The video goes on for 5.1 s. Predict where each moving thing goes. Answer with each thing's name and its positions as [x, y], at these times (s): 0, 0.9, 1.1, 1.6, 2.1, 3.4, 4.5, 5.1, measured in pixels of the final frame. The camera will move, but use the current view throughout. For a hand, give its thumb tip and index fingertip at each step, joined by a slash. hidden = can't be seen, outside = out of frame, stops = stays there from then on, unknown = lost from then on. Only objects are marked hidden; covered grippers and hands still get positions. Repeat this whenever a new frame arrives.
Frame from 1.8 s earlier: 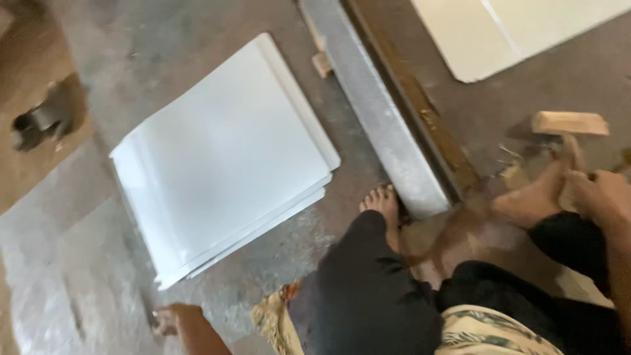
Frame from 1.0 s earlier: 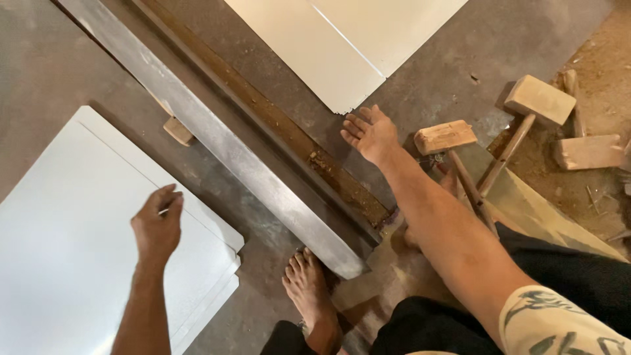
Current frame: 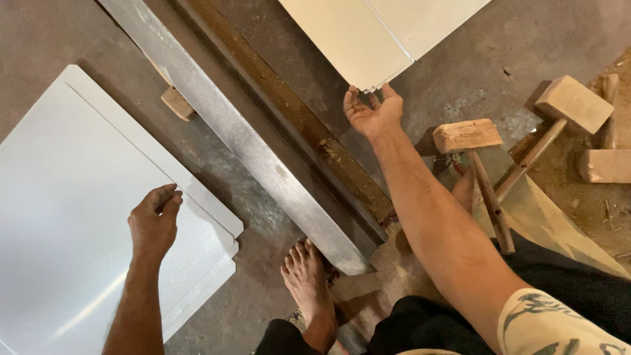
thin metal sheets with a crease and notched corners: [380, 25] outside [439, 37] [402, 65] [404, 47] [172, 233] [182, 211] [159, 239]
left hand: [177, 198]/[174, 187] [272, 131]/[266, 87] [336, 139]/[346, 90] [306, 159]/[311, 155] [379, 231]/[357, 197] [291, 225]/[295, 217] [171, 343]/[152, 354] outside
right hand: [386, 80]/[365, 85] [447, 83]/[443, 103] [497, 159]/[464, 162] [491, 119]/[470, 128] [489, 75]/[484, 63] [226, 296]/[224, 284] [366, 160]/[369, 150] unknown

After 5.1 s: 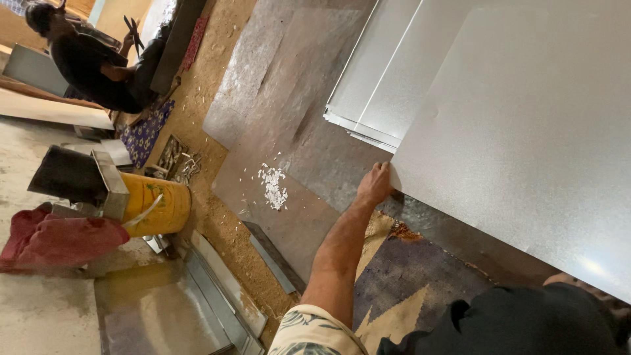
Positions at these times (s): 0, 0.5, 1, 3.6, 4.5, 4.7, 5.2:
thin metal sheets with a crease and notched corners: [542, 138] outside [622, 150] [567, 131] [630, 112] outside outside
left hand: [389, 187]/[384, 165] [396, 185]/[395, 170] [403, 189]/[390, 159] outside outside outside outside

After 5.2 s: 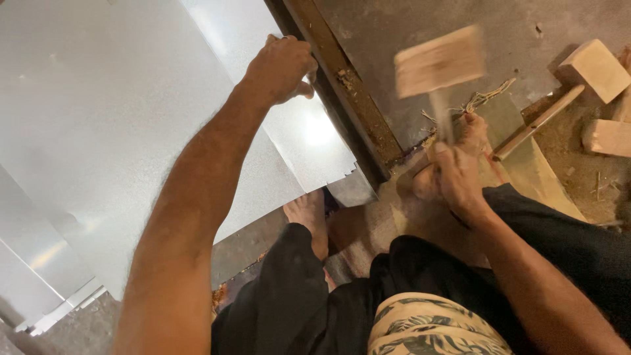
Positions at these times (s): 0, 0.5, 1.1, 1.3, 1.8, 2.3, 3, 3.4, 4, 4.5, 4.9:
thin metal sheets with a crease and notched corners: [138, 113] [195, 73] outside outside [161, 139] [154, 142] [156, 143] [155, 143] [161, 144] [160, 135] [160, 134]
wooden mallet with a worn head: [438, 77] [437, 118] outside outside outside outside outside outside outside outside outside
left hand: [307, 99]/[308, 85] [298, 80]/[293, 30] [276, 3]/outside outside [281, 9]/outside [277, 14]/outside [274, 5]/outside [277, 8]/outside [277, 11]/outside [310, 94]/[267, 24] [308, 94]/[266, 26]
right hand: [441, 147]/[443, 144] [397, 148]/[406, 139] [376, 63]/[377, 84] [357, 33]/[358, 59] outside/[301, 4] outside outside outside outside outside/[339, 5] [330, 2]/[341, 18]

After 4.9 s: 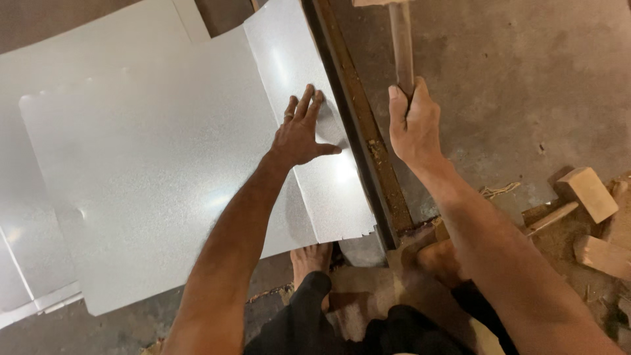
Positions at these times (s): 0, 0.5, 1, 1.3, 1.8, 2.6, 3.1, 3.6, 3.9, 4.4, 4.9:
thin metal sheets with a crease and notched corners: [197, 158] [204, 157] [205, 150] [206, 151] [212, 150] [219, 152] [218, 152] [226, 162] [233, 178] [228, 174] [226, 170]
wooden mallet with a worn head: [397, 6] [380, 43] [364, 117] [374, 150] [472, 162] [401, 73] [335, 39] [432, 204] [437, 225] [446, 230] [411, 200]
left hand: [340, 155]/[319, 91] [339, 156]/[319, 92] [337, 156]/[317, 92] [334, 158]/[318, 96] [331, 159]/[318, 97] [335, 160]/[315, 96] [335, 160]/[316, 96] [347, 229]/[365, 199] [334, 236]/[370, 229] [331, 233]/[368, 225] [331, 234]/[367, 224]
right hand: [386, 91]/[389, 104] [396, 126]/[400, 138] [406, 173]/[416, 178] [420, 216]/[424, 207] [429, 218]/[436, 216] [394, 119]/[394, 132] [374, 96]/[375, 108] [436, 268]/[441, 276] [442, 288]/[450, 296] [442, 278]/[451, 273] [435, 264]/[440, 265]

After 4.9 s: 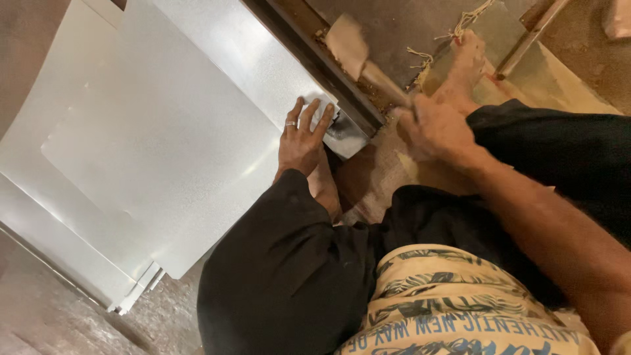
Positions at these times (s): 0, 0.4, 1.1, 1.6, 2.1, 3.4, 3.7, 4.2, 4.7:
thin metal sheets with a crease and notched corners: [182, 118] [184, 116] [175, 118] [164, 107] [164, 132] [146, 135] [140, 133] [143, 128] [171, 113]
wooden mallet with a worn head: [353, 55] [395, 50] outside outside outside outside outside outside outside
left hand: [309, 135]/[332, 107] [309, 135]/[330, 107] [294, 133]/[313, 108] outside outside outside outside outside [259, 46]/[221, 1]
right hand: [405, 108]/[416, 108] [423, 101]/[423, 123] [427, 61]/[437, 62] [326, 47]/[328, 45] outside/[329, 17] outside outside outside outside

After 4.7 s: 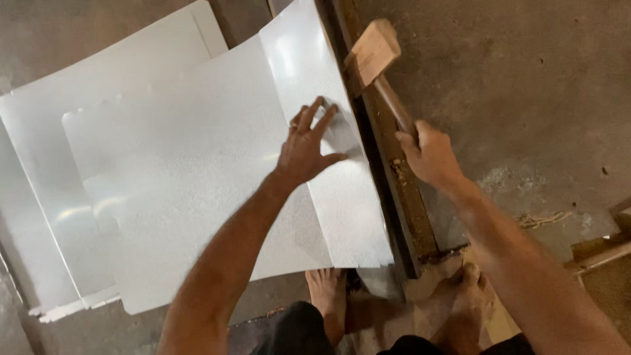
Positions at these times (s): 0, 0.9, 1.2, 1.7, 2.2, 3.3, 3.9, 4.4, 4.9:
thin metal sheets with a crease and notched corners: [227, 168] [213, 177] [211, 176] [215, 176] [219, 171] [228, 175] [230, 173] [234, 170] [238, 169]
wooden mallet with a worn head: [375, 64] [436, 47] [473, 82] [425, 129] [449, 238] [486, 119] [465, 39] [368, 35] [494, 3]
left hand: [344, 159]/[333, 107] [366, 189]/[347, 127] [367, 188]/[347, 126] [366, 188]/[346, 126] [361, 186]/[344, 127] [360, 191]/[342, 129] [360, 193]/[342, 130] stops
right hand: [400, 134]/[410, 138] [410, 141]/[415, 141] [427, 173]/[428, 171] [439, 228]/[444, 231] [465, 290]/[477, 284] [447, 215]/[441, 223] [432, 143]/[419, 154] [409, 86]/[398, 109] [419, 60]/[403, 86]

